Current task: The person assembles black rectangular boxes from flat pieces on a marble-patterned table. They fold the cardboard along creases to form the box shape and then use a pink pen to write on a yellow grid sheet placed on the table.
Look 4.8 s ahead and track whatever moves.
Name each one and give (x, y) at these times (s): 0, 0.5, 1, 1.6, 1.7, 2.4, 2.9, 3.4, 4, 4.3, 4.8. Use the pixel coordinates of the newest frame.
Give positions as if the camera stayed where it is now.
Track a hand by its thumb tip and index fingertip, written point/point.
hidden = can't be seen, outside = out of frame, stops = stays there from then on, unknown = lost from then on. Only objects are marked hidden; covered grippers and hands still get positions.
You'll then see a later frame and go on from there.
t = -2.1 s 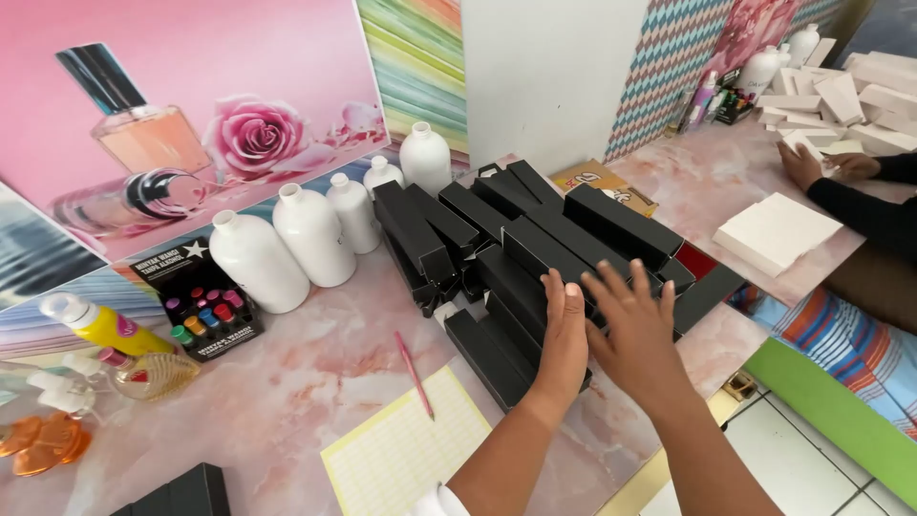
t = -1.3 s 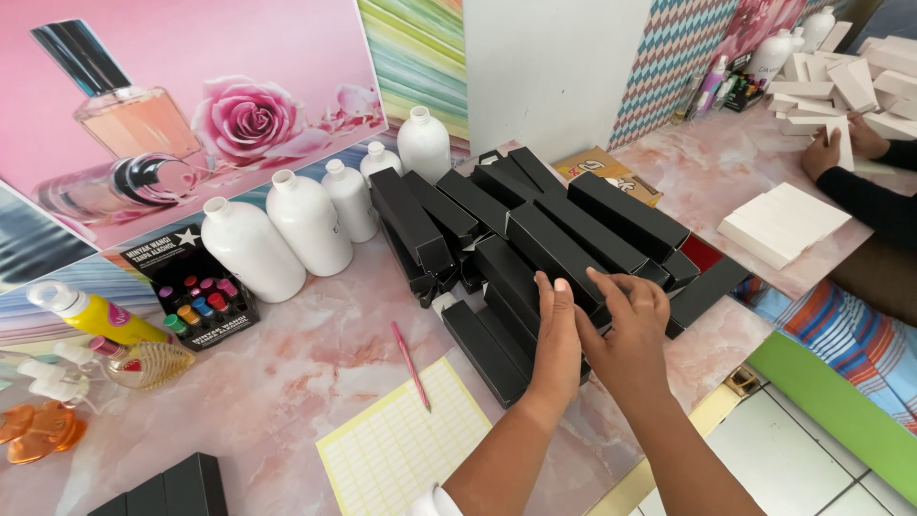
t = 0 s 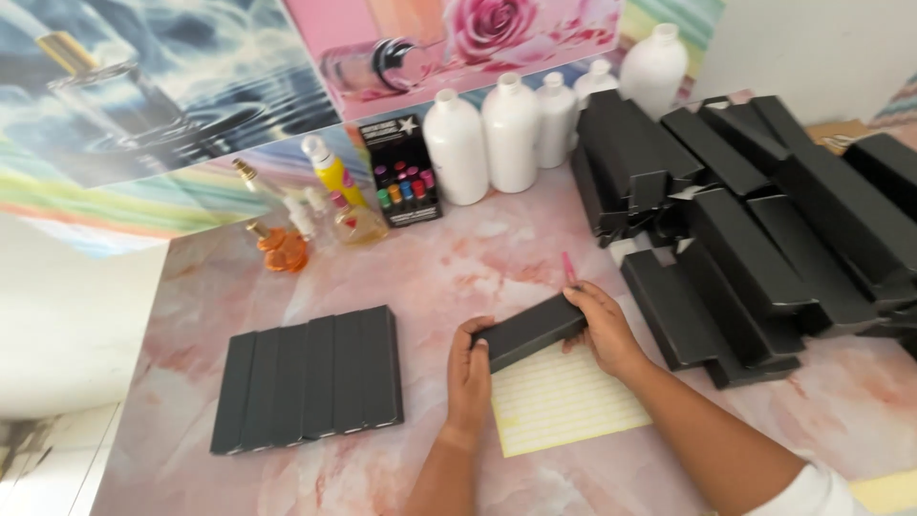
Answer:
black rectangular cardboard box: (529, 331) (528, 345) (540, 328) (515, 327) (527, 332) (555, 356) (545, 323) (547, 332) (570, 343) (573, 355) (547, 365)
left hand: (479, 343)/(490, 322) (487, 344)/(475, 319) (501, 353)/(475, 312) (502, 336)/(477, 299) (520, 346)/(492, 300) (546, 413)/(529, 331) (556, 422)/(519, 322) (543, 407)/(544, 331) (564, 423)/(562, 346) (572, 468)/(530, 331) (508, 350)/(483, 312)
right hand: (565, 290)/(563, 296) (583, 294)/(568, 305) (603, 283)/(592, 296) (529, 371)/(527, 294) (530, 375)/(536, 281) (577, 308)/(572, 280) (554, 324)/(562, 274) (549, 319)/(538, 302) (567, 307)/(571, 282) (564, 316)/(561, 286) (556, 389)/(529, 335)

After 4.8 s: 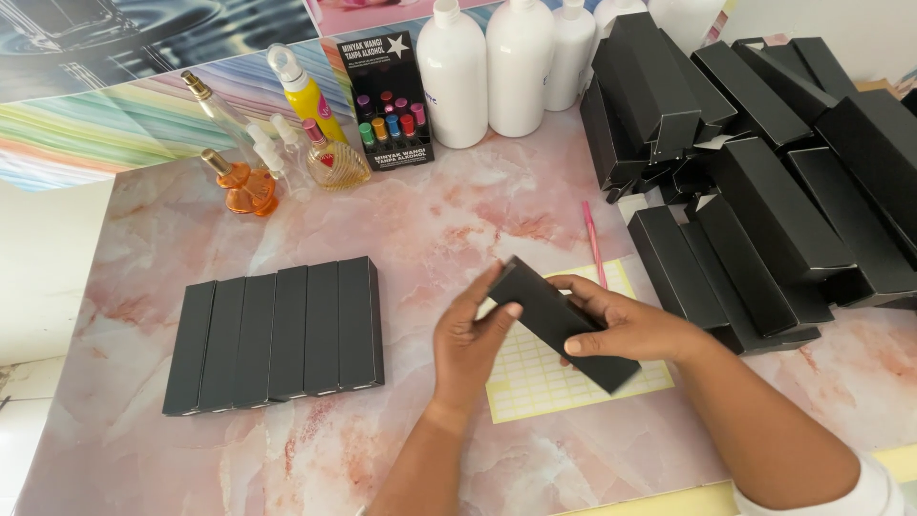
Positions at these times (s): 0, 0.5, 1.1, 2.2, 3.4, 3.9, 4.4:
black rectangular cardboard box: (563, 325) (572, 277) (546, 325) (564, 325) (553, 341) (557, 337) (561, 335)
left hand: (520, 308)/(494, 265) (513, 311)/(487, 279) (554, 366)/(488, 269) (568, 366)/(544, 305) (567, 390)/(543, 319) (554, 363)/(548, 320) (560, 379)/(547, 327)
right hand: (571, 351)/(543, 292) (620, 235)/(618, 241) (545, 370)/(531, 301) (586, 351)/(593, 338) (577, 362)/(574, 333) (573, 358)/(573, 346) (587, 357)/(586, 350)

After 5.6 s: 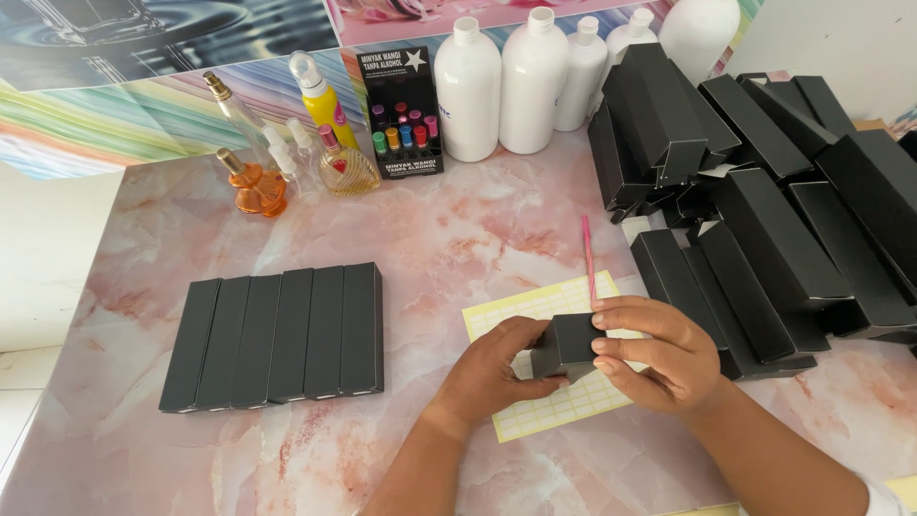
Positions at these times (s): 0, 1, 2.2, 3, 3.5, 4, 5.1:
black rectangular cardboard box: (567, 347) (573, 339) (529, 319) (559, 314) (560, 309) (542, 278) (575, 283)
left hand: (563, 385)/(558, 328) (566, 384)/(555, 324) (544, 352)/(493, 304) (555, 359)/(531, 300) (543, 370)/(526, 300) (541, 337)/(512, 281) (565, 357)/(548, 291)
right hand: (598, 355)/(596, 348) (592, 368)/(618, 263) (545, 365)/(547, 289) (564, 368)/(548, 305) (567, 357)/(553, 300) (550, 357)/(550, 273) (563, 322)/(562, 284)

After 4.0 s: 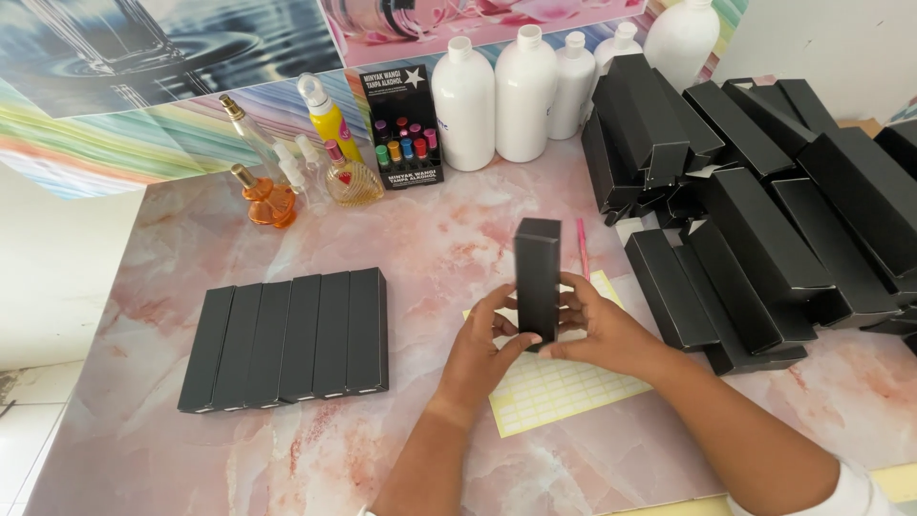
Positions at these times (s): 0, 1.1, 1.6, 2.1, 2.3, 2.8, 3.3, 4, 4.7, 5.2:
black rectangular cardboard box: (537, 282) (569, 287) (589, 286) (559, 333) (554, 335) (568, 340) (566, 335) (572, 321) (541, 302) (548, 312)
left hand: (538, 340)/(509, 286) (562, 359)/(543, 295) (564, 356)/(555, 303) (546, 387)/(490, 293) (544, 354)/(526, 304) (567, 362)/(561, 336) (560, 362)/(547, 335) (563, 355)/(541, 290) (545, 350)/(516, 298) (541, 359)/(524, 305)
right hand: (548, 359)/(546, 277) (559, 325)/(558, 288) (573, 319)/(577, 280) (569, 377)/(542, 312) (560, 381)/(535, 327) (588, 344)/(577, 321) (578, 355)/(577, 311) (570, 345)/(589, 291) (546, 344)/(538, 284) (538, 364)/(533, 299)

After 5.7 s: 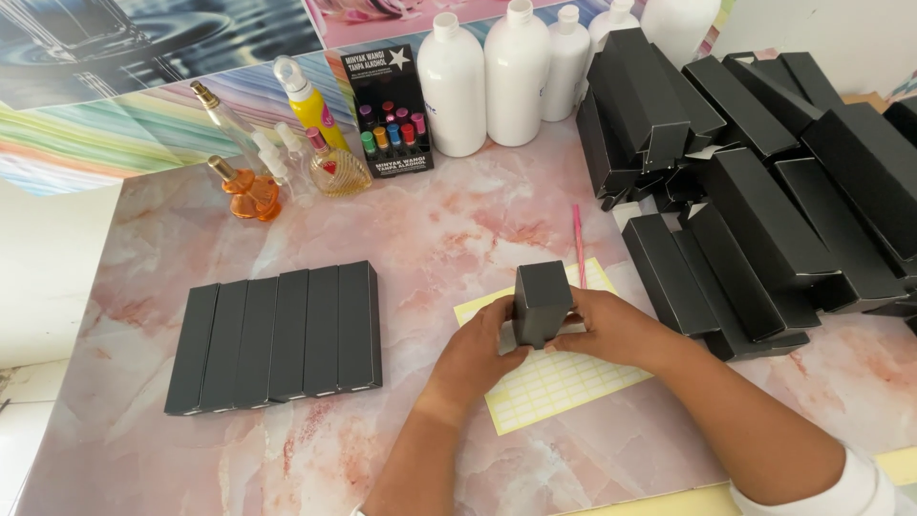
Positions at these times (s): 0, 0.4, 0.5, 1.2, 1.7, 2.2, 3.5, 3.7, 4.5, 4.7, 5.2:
black rectangular cardboard box: (542, 302) (527, 286) (522, 287) stops
pink pen: (579, 247) (579, 247) (579, 247) (558, 271) (543, 259) (596, 268) (593, 243) (588, 248) (584, 248) (585, 249) (589, 243)
left hand: (529, 353)/(512, 300) (522, 339)/(495, 286) (518, 340)/(490, 288) (533, 341)/(486, 275) (523, 336)/(484, 282) (522, 335)/(486, 287) (521, 339)/(493, 293) stops
right hand: (554, 351)/(534, 313) (566, 330)/(558, 277) (575, 318)/(563, 275) (591, 297)/(579, 266) (571, 313)/(556, 273) (556, 311)/(569, 288) (543, 263)/(558, 282) stops

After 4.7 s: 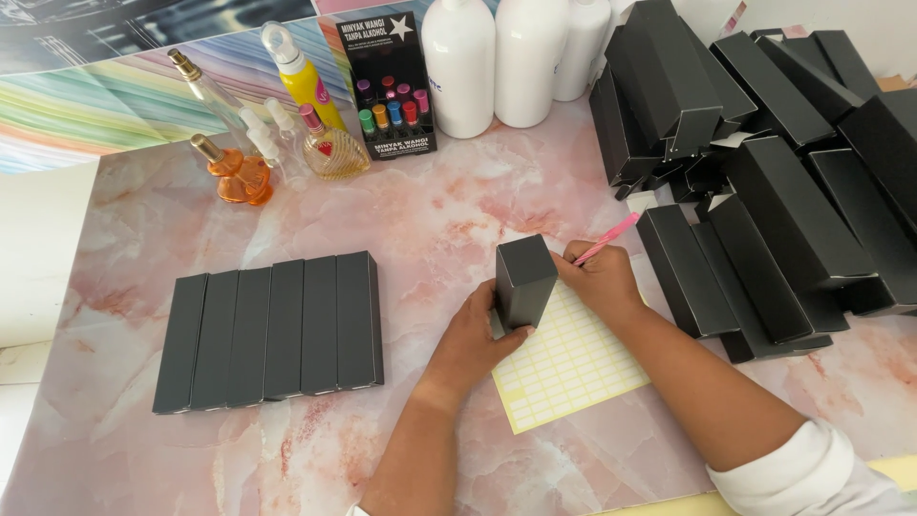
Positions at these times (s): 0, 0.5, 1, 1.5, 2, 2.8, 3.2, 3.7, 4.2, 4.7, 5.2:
black rectangular cardboard box: (524, 281) (527, 282) (524, 281) (523, 282) (525, 281) (523, 281) (523, 281) (518, 280) (527, 284) (574, 300) (598, 297)
pink pen: (605, 241) (610, 234) (611, 233) (619, 232) (610, 229) (609, 227) (609, 227) (578, 226) (579, 251) hidden hidden
left hand: (532, 336)/(500, 283) (532, 337)/(502, 284) (533, 334)/(499, 283) (530, 335)/(498, 284) (532, 334)/(500, 284) (531, 335)/(501, 284) (531, 336)/(501, 284) (530, 333)/(497, 282) (532, 337)/(501, 283) (573, 398)/(529, 268) (603, 373)/(592, 312)
right hand: (550, 257)/(569, 277) (554, 252)/(572, 274) (556, 253)/(572, 274) (561, 250)/(576, 271) (558, 254)/(574, 274) (561, 252)/(578, 272) (563, 253)/(580, 272) (566, 261)/(599, 287) (580, 283)/(599, 268) (580, 287)/(611, 216) (597, 251)/(607, 215)

